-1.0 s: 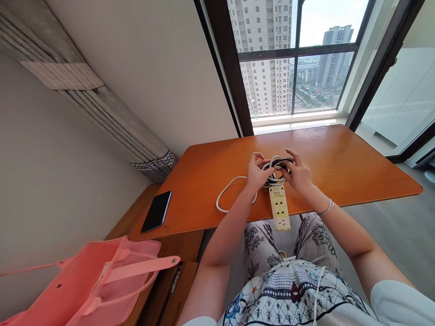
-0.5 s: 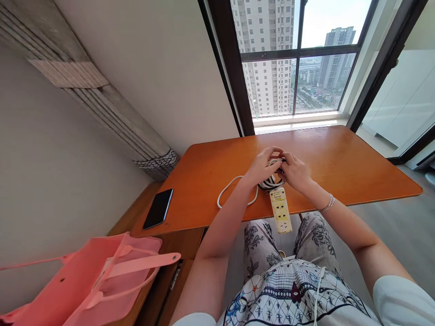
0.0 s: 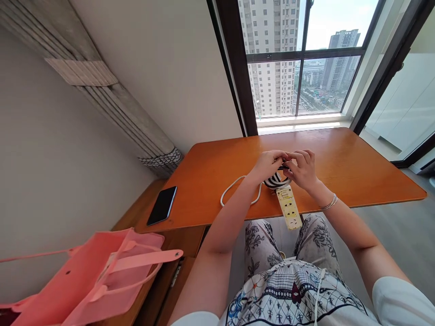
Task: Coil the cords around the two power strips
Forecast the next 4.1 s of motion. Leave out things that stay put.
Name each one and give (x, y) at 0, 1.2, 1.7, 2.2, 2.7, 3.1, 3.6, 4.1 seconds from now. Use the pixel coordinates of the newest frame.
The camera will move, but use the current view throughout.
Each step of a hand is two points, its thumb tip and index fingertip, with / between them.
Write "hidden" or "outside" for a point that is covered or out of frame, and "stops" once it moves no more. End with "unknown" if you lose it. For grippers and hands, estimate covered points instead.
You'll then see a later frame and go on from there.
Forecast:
yellowed power strip with black cord: (289, 206) (291, 208) (296, 209) (306, 208) (301, 201) (299, 197) (299, 190) (295, 179)
white power strip with white cord: hidden (264, 186) (270, 189) (278, 190) (279, 184) (278, 180) hidden hidden
left hand: (280, 160)/(289, 161) (282, 176)/(285, 160) (284, 171)/(286, 161) (292, 167)/(289, 160) (299, 167)/(285, 155) (292, 162)/(284, 154) (279, 145)/(291, 146) (294, 182)/(283, 161)
right hand: (285, 164)/(284, 165) (279, 167)/(283, 167) (286, 165)/(286, 165) (290, 157)/(293, 158) (299, 146)/(295, 147) (289, 137)/(289, 137) (287, 123)/(281, 120) (288, 124)/(282, 116)

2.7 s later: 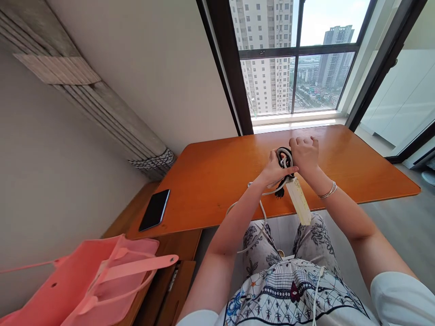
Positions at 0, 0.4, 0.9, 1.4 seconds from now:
yellowed power strip with black cord: (298, 201) (296, 197) (296, 190) (291, 179)
left hand: (296, 167)/(281, 154) (288, 162)/(280, 153) (275, 145)/(287, 146) (291, 181)/(279, 161)
right hand: (295, 145)/(291, 146) (285, 136)/(285, 136) (282, 122)/(277, 118) (283, 123)/(278, 114)

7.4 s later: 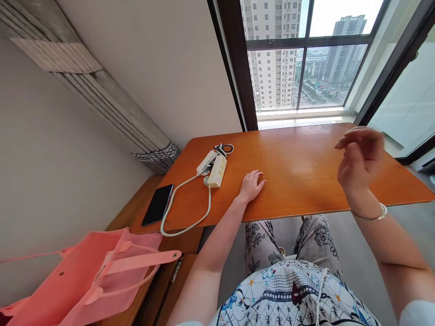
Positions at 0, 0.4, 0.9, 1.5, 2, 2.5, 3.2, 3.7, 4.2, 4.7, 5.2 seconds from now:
right hand: (333, 149)/(330, 140) (304, 159)/(302, 156) (305, 164)/(304, 162) (301, 169)/(300, 168) stops

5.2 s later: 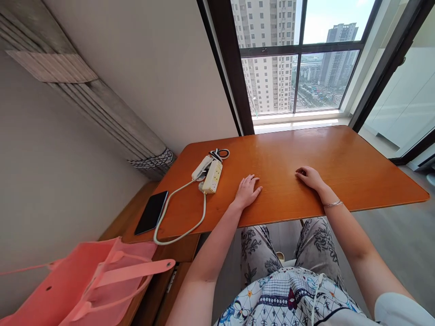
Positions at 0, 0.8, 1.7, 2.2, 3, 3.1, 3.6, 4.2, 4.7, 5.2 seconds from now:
yellowed power strip with black cord: (213, 177) (213, 177) (215, 177) (221, 180) (253, 194) (255, 193) stops
white power strip with white cord: (202, 168) (202, 168) (208, 165) (215, 168) (261, 176) (262, 178) (256, 177) stops
left hand: (260, 187)/(259, 180) (259, 185)/(258, 177) (221, 174)/(202, 168) (225, 176)/(210, 169) (266, 179)/(264, 170) (274, 174)/(271, 169) (281, 175)/(285, 173) (277, 173)/(280, 172) (275, 174)/(278, 168) (275, 172)/(279, 169)
right hand: (297, 174)/(295, 173) (297, 173)/(295, 173) (297, 173)/(295, 173) (296, 173)/(294, 173) (290, 180)/(284, 166) (290, 180)/(284, 167) (290, 185)/(283, 168) (288, 187)/(286, 176) (285, 180)/(286, 179) (288, 187)/(285, 177)

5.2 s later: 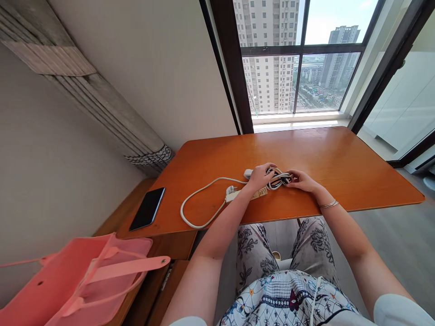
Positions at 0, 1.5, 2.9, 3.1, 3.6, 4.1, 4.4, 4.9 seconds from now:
yellowed power strip with black cord: (254, 194) (255, 193) (249, 192) (251, 186) (248, 184) (253, 186) (251, 186) (255, 187)
white power strip with white cord: (251, 174) (252, 172) (263, 173) (269, 167) (268, 164) (266, 163) stops
left hand: (273, 171)/(277, 168) (274, 168)/(273, 162) (268, 187)/(274, 170) (264, 180)/(266, 167) (255, 170)/(254, 164) (264, 180)/(263, 170) (265, 185)/(262, 172) (262, 171)/(260, 166)
right hand: (285, 187)/(283, 177) (284, 177)/(284, 164) (289, 172)/(291, 167) (297, 167)/(299, 164) (311, 161)/(315, 154) (298, 172)/(295, 167) (303, 170)/(299, 165) (301, 168)/(297, 165)

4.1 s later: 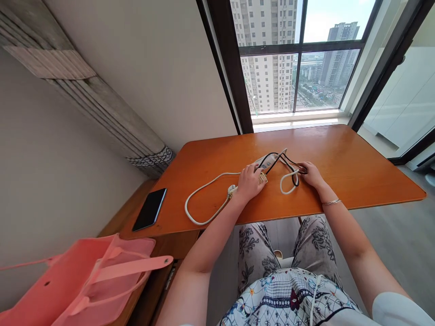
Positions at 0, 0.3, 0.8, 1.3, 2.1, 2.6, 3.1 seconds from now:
yellowed power strip with black cord: (253, 185) (252, 185) (256, 186) (249, 182) (244, 193) (241, 195) (228, 197)
left hand: (264, 179)/(263, 169) (266, 184)/(263, 172) (262, 170)/(260, 165) (247, 164)/(250, 160) (232, 180)/(247, 169) (224, 180)/(242, 170) (206, 177)/(225, 169)
right hand: (298, 171)/(295, 165) (304, 169)/(299, 164) (302, 166)/(297, 164) (306, 165)/(301, 162) (285, 171)/(283, 171) (281, 182)/(281, 172) unknown

